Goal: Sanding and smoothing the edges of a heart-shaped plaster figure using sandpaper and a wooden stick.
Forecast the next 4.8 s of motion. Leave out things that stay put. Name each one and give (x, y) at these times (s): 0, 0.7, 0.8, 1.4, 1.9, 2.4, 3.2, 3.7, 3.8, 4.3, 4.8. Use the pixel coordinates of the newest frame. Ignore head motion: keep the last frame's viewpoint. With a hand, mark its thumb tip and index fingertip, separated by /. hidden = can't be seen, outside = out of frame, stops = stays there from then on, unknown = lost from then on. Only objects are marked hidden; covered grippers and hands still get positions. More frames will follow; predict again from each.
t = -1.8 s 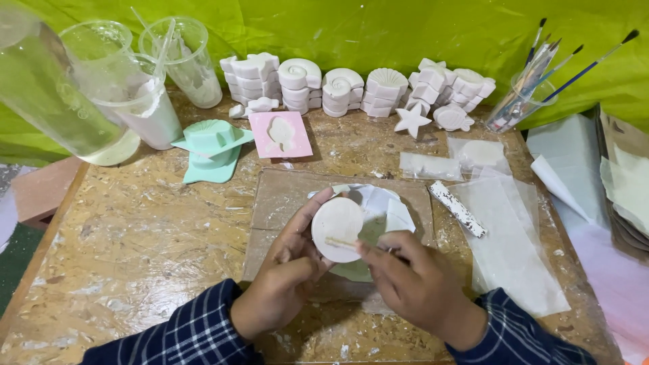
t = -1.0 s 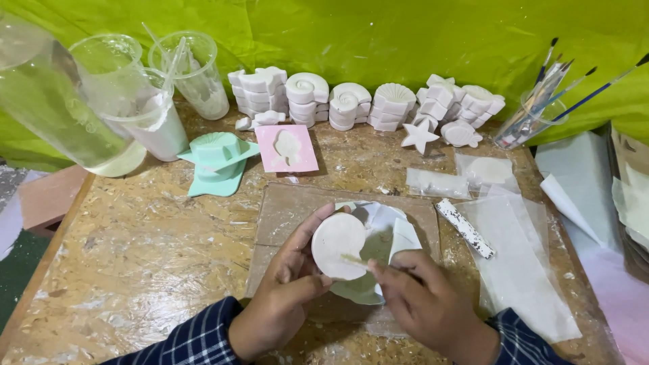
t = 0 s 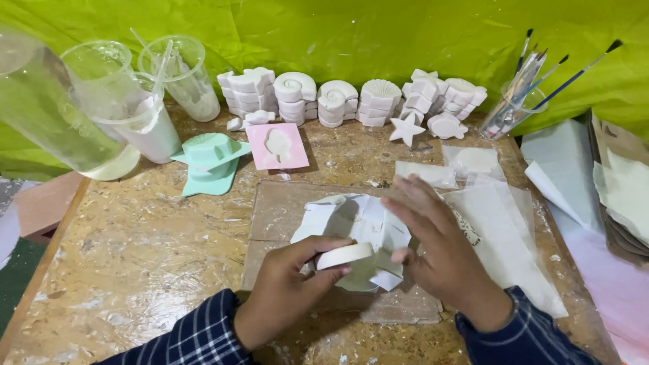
white plaster shell figure: (344, 254) (334, 247) (334, 253) (338, 267) (333, 274) (336, 257) (330, 259) (344, 269) stops
flat wooden stick: (400, 225) (428, 215) stops
left hand: (347, 276)/(348, 240) (334, 261)/(334, 242) (335, 263)/(335, 247) (330, 273)/(333, 264) (322, 280)/(322, 276) (336, 267)/(321, 252) (339, 272)/(315, 263) (349, 280)/(341, 253) (351, 277)/(342, 251) (339, 267)/(343, 254) (341, 264)/(347, 239)
right hand: (396, 258)/(384, 199) (370, 278)/(366, 220) (358, 308)/(359, 238) (354, 323)/(363, 239) (341, 323)/(338, 244) (384, 266)/(379, 259) (341, 315)/(353, 238) (380, 271)/(375, 246) (384, 274)/(374, 233) (378, 309)/(363, 233) (351, 322)/(357, 262)

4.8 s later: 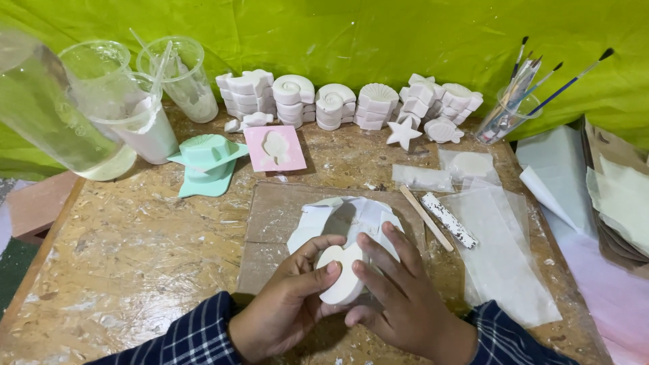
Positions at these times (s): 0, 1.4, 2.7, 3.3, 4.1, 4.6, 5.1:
white plaster shell figure: (341, 274) (323, 258) (332, 240) (348, 250) (339, 270) (353, 301) (317, 238)
translucent plastic bag: (504, 253) (504, 253) (504, 253) (504, 253) (503, 259) (511, 251) (544, 224)
left hand: (339, 266)/(344, 241) (327, 251)/(322, 234) (330, 256)/(324, 217) (339, 286)/(335, 217) (342, 292)/(329, 262) (335, 300)/(341, 291) (298, 258)/(313, 229)
right hand: (349, 325)/(355, 263) (342, 327)/(341, 255) (355, 292)/(347, 236) (348, 328)/(323, 265) (495, 250)/(500, 214) (537, 229)/(532, 221) (589, 212)/(631, 172)

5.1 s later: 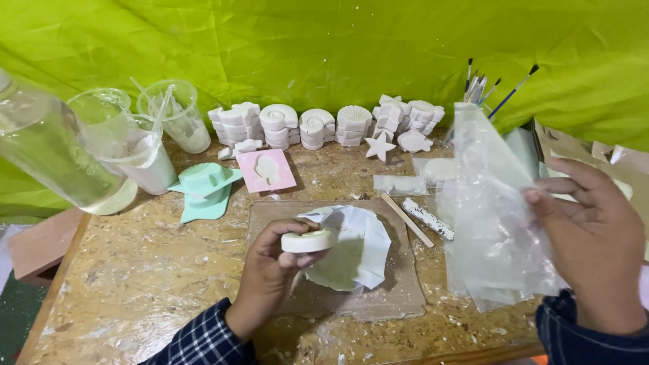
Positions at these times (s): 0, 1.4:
white plaster shell figure: (308, 240) (338, 298)
translucent plastic bag: (495, 211) (335, 279)
left hand: (293, 258)/(304, 234) (333, 265)/(348, 268)
right hand: (526, 197)/(552, 162) (349, 258)/(332, 229)

